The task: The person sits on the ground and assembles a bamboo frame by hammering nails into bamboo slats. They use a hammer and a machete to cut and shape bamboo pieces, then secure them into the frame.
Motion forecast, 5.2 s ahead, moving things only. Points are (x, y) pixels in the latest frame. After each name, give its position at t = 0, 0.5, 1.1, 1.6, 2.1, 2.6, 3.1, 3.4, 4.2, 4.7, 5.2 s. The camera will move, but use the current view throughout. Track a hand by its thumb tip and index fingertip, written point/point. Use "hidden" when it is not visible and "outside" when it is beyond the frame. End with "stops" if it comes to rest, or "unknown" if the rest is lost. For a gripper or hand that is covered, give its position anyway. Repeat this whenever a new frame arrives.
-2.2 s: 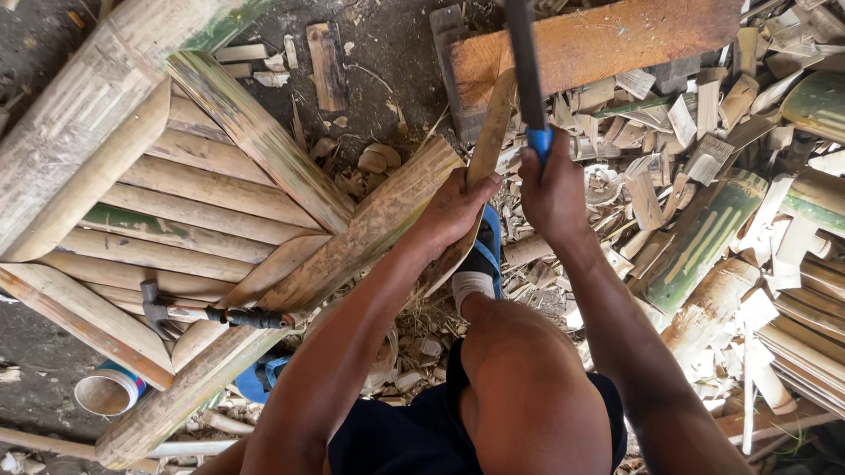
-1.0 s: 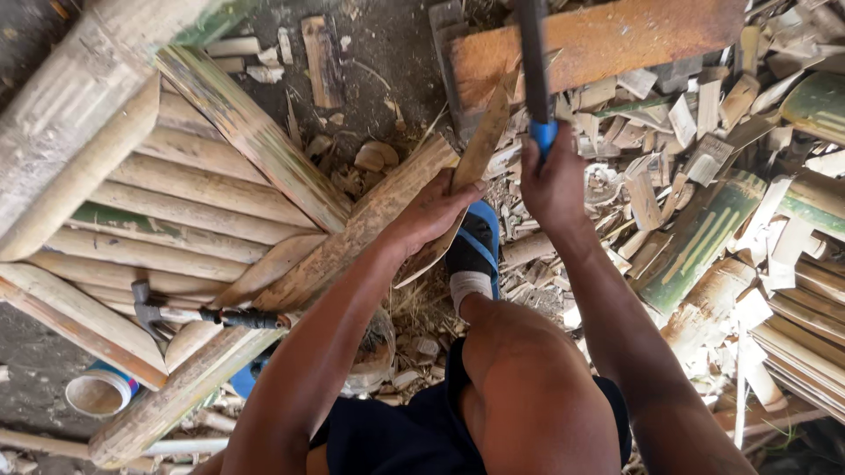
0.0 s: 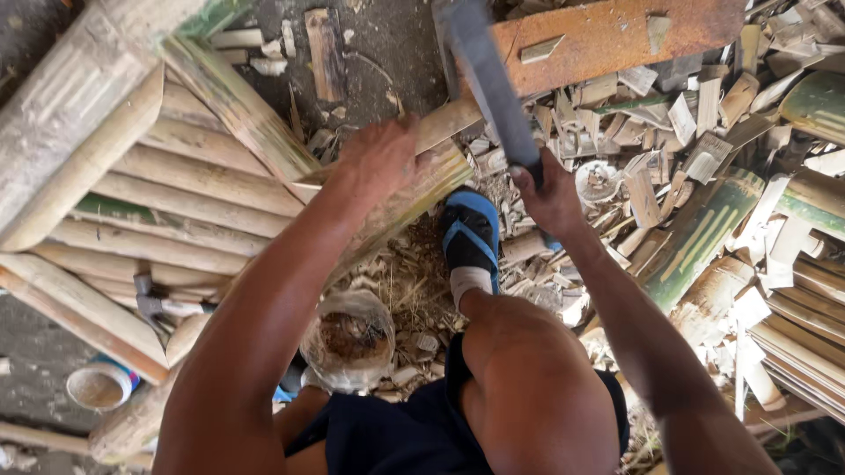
machete with blue handle: (502, 112) (508, 77) (468, 113) (472, 112) (474, 107) (471, 101) (502, 72) (530, 73) (517, 55) (499, 55) (500, 51)
bamboo slat with pointed ends: (403, 142) (372, 138) (277, 164) (283, 155) (297, 150) (296, 148) (313, 109) (386, 105) (385, 83) (394, 75) (378, 80)
left hand: (428, 158)/(409, 124) (389, 169)/(377, 109) (263, 176)/(304, 146) (299, 161)/(239, 119) (317, 151)/(253, 132) (313, 150)/(248, 121) (321, 130)/(302, 111) (402, 105)/(411, 80) (401, 81)/(400, 68) (404, 77)/(396, 65) (409, 86)/(402, 77)
right hand: (514, 171)/(526, 167) (518, 122)/(536, 109) (486, 139)/(499, 131) (497, 142)/(507, 141) (498, 135)/(507, 138) (497, 133)/(506, 137) (515, 127)/(527, 113) (532, 138)/(544, 133) (522, 87)/(535, 83) (522, 98)/(531, 95) (517, 89)/(525, 87)

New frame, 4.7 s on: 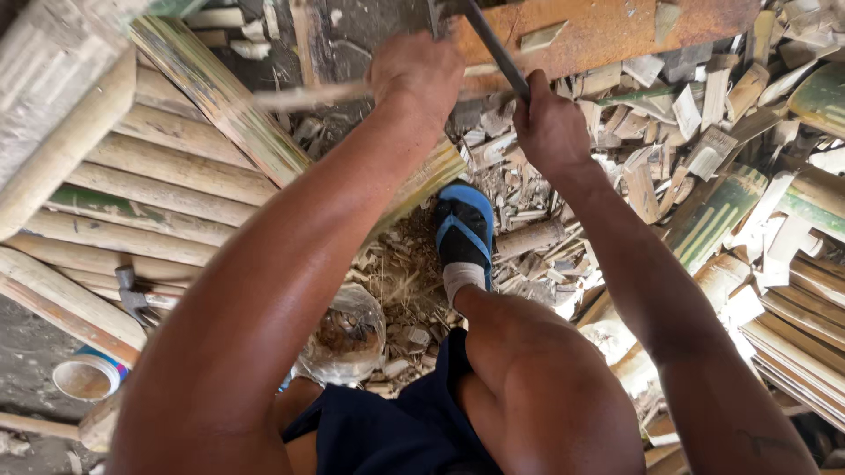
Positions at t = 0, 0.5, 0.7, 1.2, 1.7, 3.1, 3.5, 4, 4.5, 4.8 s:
machete with blue handle: (504, 63) (505, 60) (542, 61) (511, 73) (506, 72) (504, 106) (515, 116) (543, 107) (528, 105) (539, 111)
bamboo slat with pointed ends: (393, 86) (377, 91) (372, 88) (377, 94) (369, 93) (432, 175) (437, 149) stops
left hand: (404, 88)/(396, 75) (410, 98)/(402, 88) (408, 93)/(397, 86) (409, 81)/(404, 81) (400, 111)/(392, 105) (452, 161)/(436, 155) (448, 148)/(442, 150) (451, 163)/(440, 155) (444, 157)/(438, 145) (443, 160)/(440, 157)
right hand: (528, 108)/(538, 106) (523, 99)/(530, 97) (536, 84)/(544, 91) (524, 117)/(537, 108) (514, 124)/(522, 120) (485, 154)/(489, 149) (515, 139)/(516, 142) (519, 124)/(520, 145) (527, 134)/(525, 113) (527, 131)/(531, 118)

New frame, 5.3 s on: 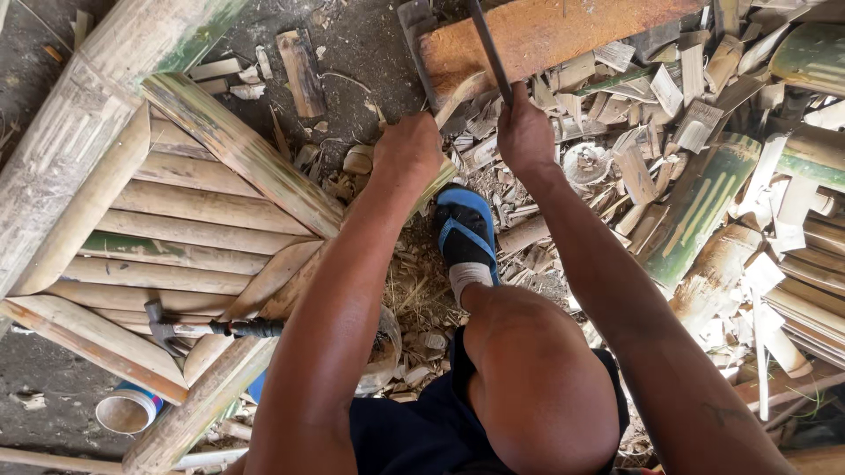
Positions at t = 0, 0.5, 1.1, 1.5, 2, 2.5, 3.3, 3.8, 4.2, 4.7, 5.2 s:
machete with blue handle: (495, 66) (497, 70) (523, 122) (362, 192) (362, 192) (362, 192) (362, 192) (545, 132) (474, 82) (402, 37) (399, 28)
bamboo slat with pointed ends: (422, 139) (428, 136) (300, 173) (252, 170) (255, 165) (249, 163) (242, 158) (228, 162) (272, 105) (443, 95) (437, 97)
left hand: (430, 146)/(427, 142) (446, 135)/(436, 149) (300, 173)/(269, 159) (256, 162)/(198, 154) (277, 167)/(206, 145) (273, 171)/(193, 140) (262, 169)/(205, 151) (230, 151)/(205, 170) (286, 121)/(251, 103) (459, 99)/(426, 56) (432, 146)/(426, 139)
right hand: (504, 104)/(508, 96) (497, 98)/(506, 97) (536, 140)/(556, 127) (463, 134)/(464, 112) (254, 132)/(245, 113) (230, 140)/(238, 107) (383, 101)/(383, 73) (541, 173)/(572, 155) (510, 158)/(525, 134) (472, 113)/(482, 99) (467, 107)/(478, 97)

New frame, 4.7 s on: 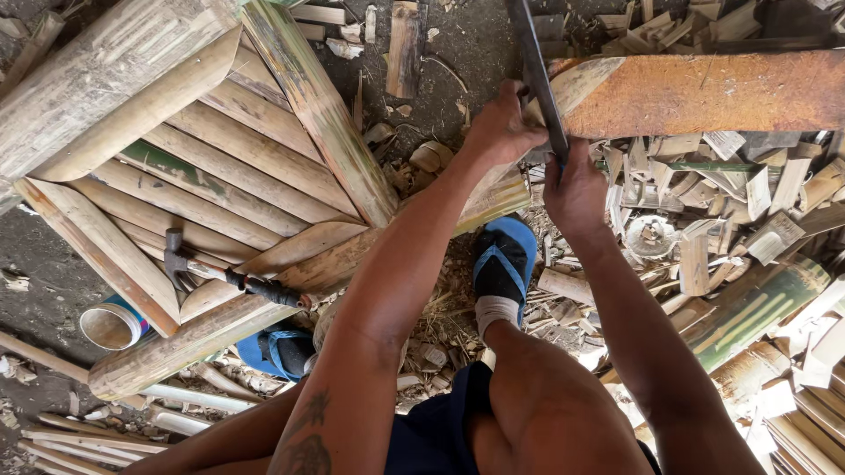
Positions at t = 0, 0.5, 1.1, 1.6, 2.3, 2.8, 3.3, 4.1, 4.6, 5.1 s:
machete with blue handle: (541, 90) (553, 90) (421, 177) (284, 312) outside (141, 436) (163, 389) (201, 342) (204, 332) (176, 356)
bamboo slat with pointed ends: (528, 125) (526, 130) (478, 137) (405, 218) (364, 247) (357, 242) (358, 247) (341, 241) (343, 251) (359, 257)
left hand: (544, 135)/(521, 83) (508, 178)/(502, 167) (452, 179)/(457, 180) (409, 242)/(399, 226) (368, 257)/(376, 256) (358, 261)/(370, 259) (358, 262)/(369, 260) (344, 259)/(352, 260) (344, 264)/(350, 264) (362, 265)/(364, 255)
right hand: (554, 152)/(569, 141) (553, 147)/(567, 140) (511, 160)/(525, 141) unknown

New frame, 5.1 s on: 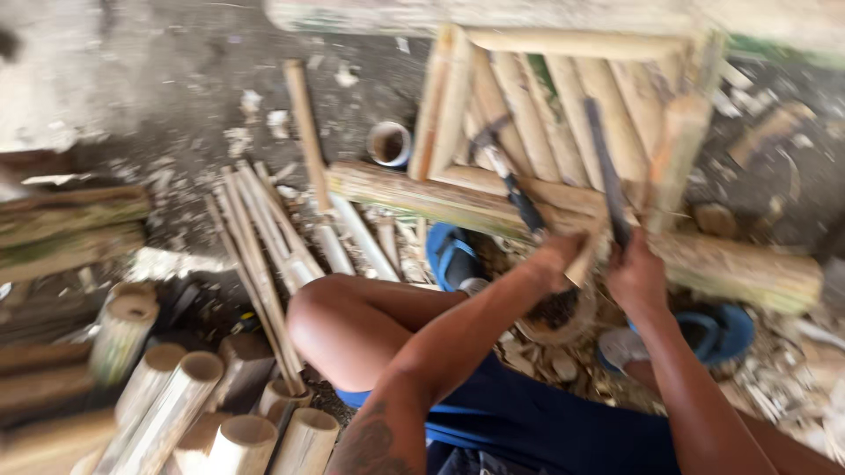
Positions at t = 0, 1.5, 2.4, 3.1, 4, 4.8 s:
machete with blue handle: (611, 191) (750, 205) (675, 198) (685, 201) outside outside
bamboo slat with pointed ends: (590, 248) (620, 210) (612, 216) (622, 217) (591, 137) (685, 117)
left hand: (590, 255)/(591, 250) (609, 210)/(601, 191) (607, 213)/(595, 199) (617, 216)/(599, 200) (582, 166)/(569, 161) (664, 124)/(665, 86)
right hand: (614, 246)/(629, 234) (670, 237)/(684, 231) (649, 235)/(660, 228) (649, 241)/(665, 224) (817, 281)/outside (833, 198)/outside

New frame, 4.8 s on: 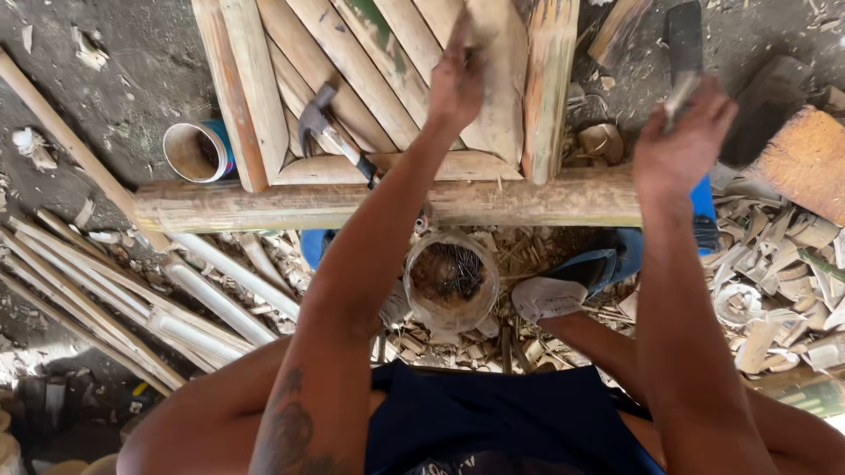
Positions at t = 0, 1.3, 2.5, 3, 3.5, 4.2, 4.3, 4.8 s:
machete with blue handle: (688, 92) (688, 92) hidden hidden hidden (727, 153) (746, 148) outside
bamboo slat with pointed ends: (486, 66) (497, 81) (504, 138) (504, 138) (504, 138) (513, 80) (521, 79) (739, 208)
left hand: (473, 66)/(459, 21) (500, 106)/(487, 37) (402, 171)/(390, 147) (411, 139)/(406, 121) (461, 144)/(452, 132) (522, 109)/(471, 79) (528, 96)/(475, 70) (712, 207)/(716, 172)
right hand: (638, 114)/(650, 96) (512, 180)/(515, 155) (379, 237)/(382, 216) (400, 214)/(425, 203) (546, 78)/(544, 52) (673, 215)/(718, 179) (691, 219)/(730, 186) (765, 239)/(798, 230)

